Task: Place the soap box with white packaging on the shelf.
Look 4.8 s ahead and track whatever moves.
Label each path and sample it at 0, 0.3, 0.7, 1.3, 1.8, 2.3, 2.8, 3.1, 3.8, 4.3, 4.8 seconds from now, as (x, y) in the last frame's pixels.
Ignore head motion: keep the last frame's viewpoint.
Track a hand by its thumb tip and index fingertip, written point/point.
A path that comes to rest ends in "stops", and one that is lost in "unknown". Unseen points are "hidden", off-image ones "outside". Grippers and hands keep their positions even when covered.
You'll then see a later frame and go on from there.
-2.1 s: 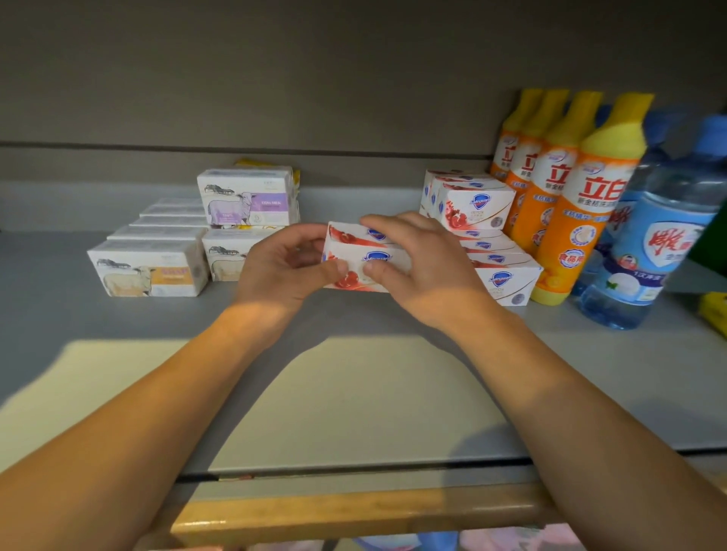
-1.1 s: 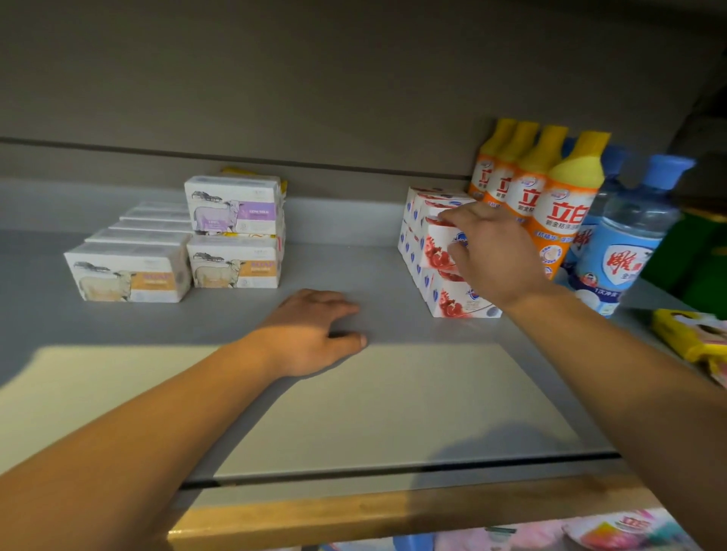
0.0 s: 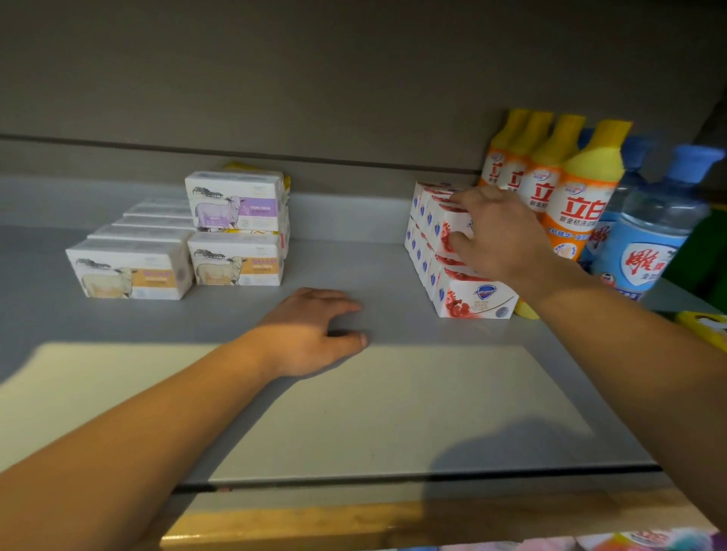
white soap box with orange label: (235, 260) (235, 260) (229, 258) (305, 281) (314, 258) (317, 265) (309, 253) (303, 255) (319, 252) (313, 264) (342, 276)
left hand: (366, 334)/(362, 296) (317, 286)/(324, 279) (193, 218)/(202, 217) (270, 243)/(270, 241) (288, 246)/(301, 245) (292, 249)/(299, 263) (272, 231)/(296, 252) (279, 251)/(286, 225) (301, 268)/(296, 222) (289, 253)/(292, 251) (299, 269)/(297, 256)
right hand: (450, 228)/(457, 194) (368, 233)/(365, 213) (259, 269)/(262, 234) (336, 265)/(335, 253) (343, 241)/(338, 243) (344, 249)/(336, 262) (335, 264)/(333, 220) (337, 248)/(338, 224) (358, 243)/(341, 249) (360, 234)/(355, 262) (356, 275)/(354, 244)

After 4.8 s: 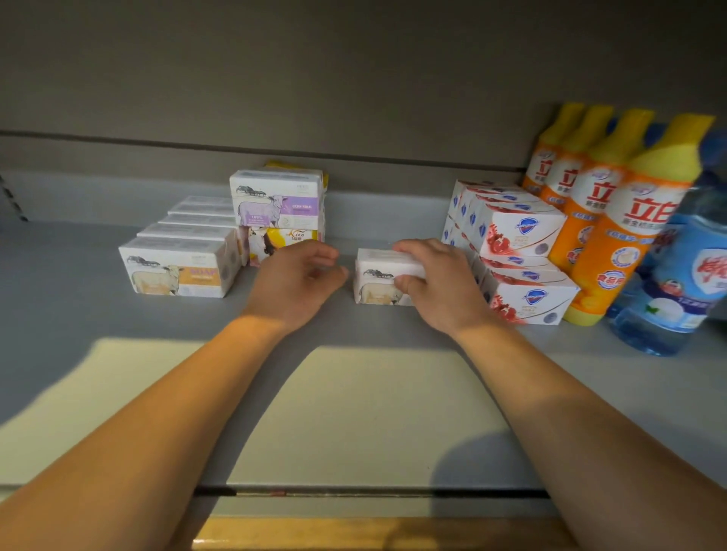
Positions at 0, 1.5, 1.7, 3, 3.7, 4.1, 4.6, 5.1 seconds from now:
white soap box with orange label: (390, 278) (381, 228) (401, 220) stops
white soap box with purple label: (276, 200) (276, 200) (276, 200) (350, 279) (353, 260) (342, 267) (350, 263) (358, 274)
left hand: (341, 269)/(338, 256) (334, 294)/(326, 276) (302, 267)/(306, 262) (325, 265)/(330, 255) (309, 236)/(324, 253) (306, 256)/(310, 235) (318, 275)/(322, 229) (335, 286)/(329, 265)
right hand: (397, 276)/(395, 244) (387, 219)/(389, 194) (309, 194)/(316, 162) (365, 266)/(369, 256) (372, 266)/(376, 239) (372, 254)/(366, 237) (369, 281)/(375, 223) (383, 254)/(383, 275)

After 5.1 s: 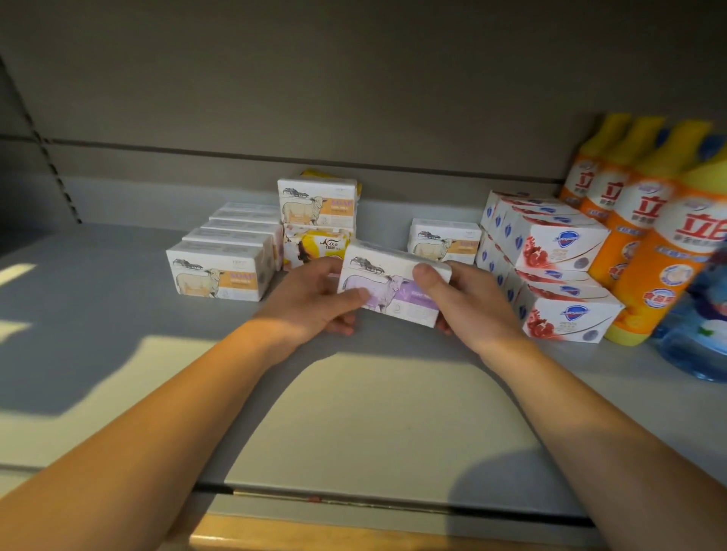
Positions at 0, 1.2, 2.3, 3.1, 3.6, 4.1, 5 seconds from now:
white soap box with purple label: (393, 284) (434, 263) (456, 251) stops
damaged yellow soap pack: (316, 245) (316, 245) (306, 245) (381, 281) (376, 279) (367, 271) (381, 278)
left hand: (369, 294)/(363, 273) (369, 312)/(358, 288) (313, 258)/(318, 259) (361, 273)/(368, 268) (350, 264)/(360, 268) (337, 249)/(348, 248) (350, 268)/(355, 261)
right hand: (419, 265)/(417, 286) (449, 265)/(436, 232) (326, 263)/(332, 228) (393, 263)/(393, 266) (383, 268)/(379, 276) (389, 287)/(381, 247) (416, 249)/(388, 281)

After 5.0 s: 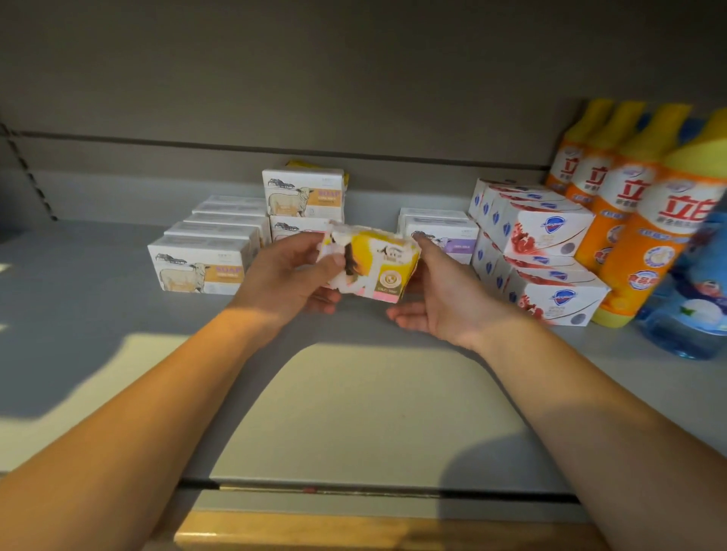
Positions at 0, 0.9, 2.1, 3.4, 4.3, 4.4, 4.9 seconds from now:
damaged yellow soap pack: (370, 264) (650, 362) outside hidden outside stops
white soap box with orange label: (303, 194) (303, 194) (303, 194) (304, 194) (371, 267) (372, 267) (368, 256)
left hand: (339, 259)/(344, 251) (576, 339)/(561, 336) (684, 442)/(660, 404) (258, 258)/(266, 256) (350, 247)/(345, 254) (350, 247)/(348, 250) (346, 238)/(343, 241)
right hand: (405, 238)/(378, 271) (631, 349)/(652, 326) outside (312, 198)/(333, 160) (394, 251)/(394, 252) (395, 251)/(395, 255) (391, 240)/(394, 240)

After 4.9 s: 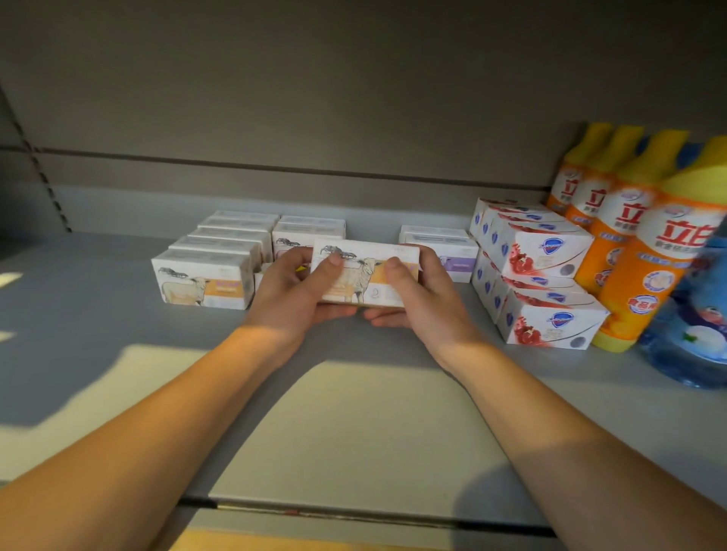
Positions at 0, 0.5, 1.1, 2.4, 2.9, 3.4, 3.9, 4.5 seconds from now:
white soap box with orange label: (365, 274) (356, 271) (362, 262) (374, 284) (425, 288) (429, 267) (416, 264) (453, 264)
damaged yellow soap pack: (262, 276) (262, 276) (262, 276) (262, 276) (262, 276) (262, 276) (262, 276) (294, 286)
left hand: (340, 257)/(339, 259) (311, 238)/(336, 253) (333, 280)/(330, 226) (360, 282)/(357, 267) (373, 328)/(367, 298) (380, 338)/(373, 304) (337, 296)/(343, 291) (284, 255)/(289, 255)
right hand: (386, 258)/(389, 259) (377, 292)/(375, 250) (393, 279)/(396, 233) (383, 295)/(383, 266) (435, 290)/(431, 252) (441, 275)/(426, 242) (413, 262)/(411, 235) (314, 304)/(324, 278)

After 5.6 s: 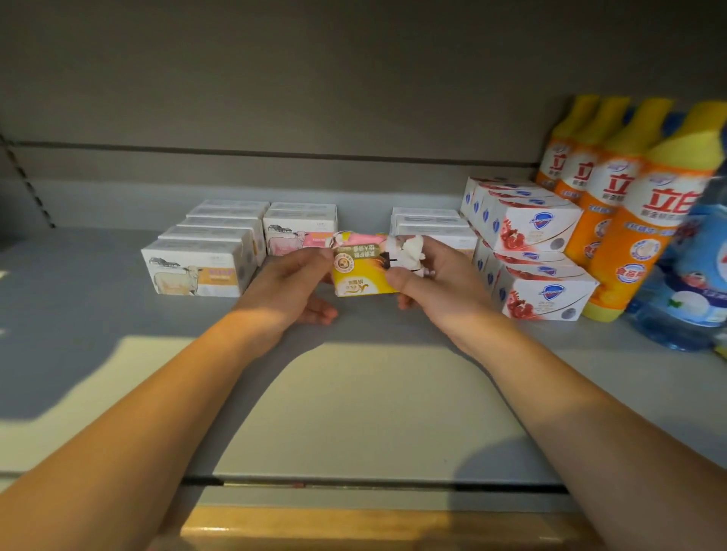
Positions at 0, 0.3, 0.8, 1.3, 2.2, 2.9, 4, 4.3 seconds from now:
damaged yellow soap pack: (376, 264) (342, 261) (352, 255) (374, 269) outside outside hidden hidden
left hand: (326, 246)/(339, 269) (315, 235)/(347, 263) (341, 259)/(344, 217) (336, 261)/(340, 232) (617, 393)/(592, 348) (613, 393)/(591, 360) (272, 268)/(282, 266) (274, 266)/(282, 264)
right hand: (386, 271)/(386, 251) (375, 289)/(361, 236) (390, 253)/(391, 228) (399, 260)/(406, 244) outside outside (316, 247)/(328, 214) (319, 243)/(328, 216)

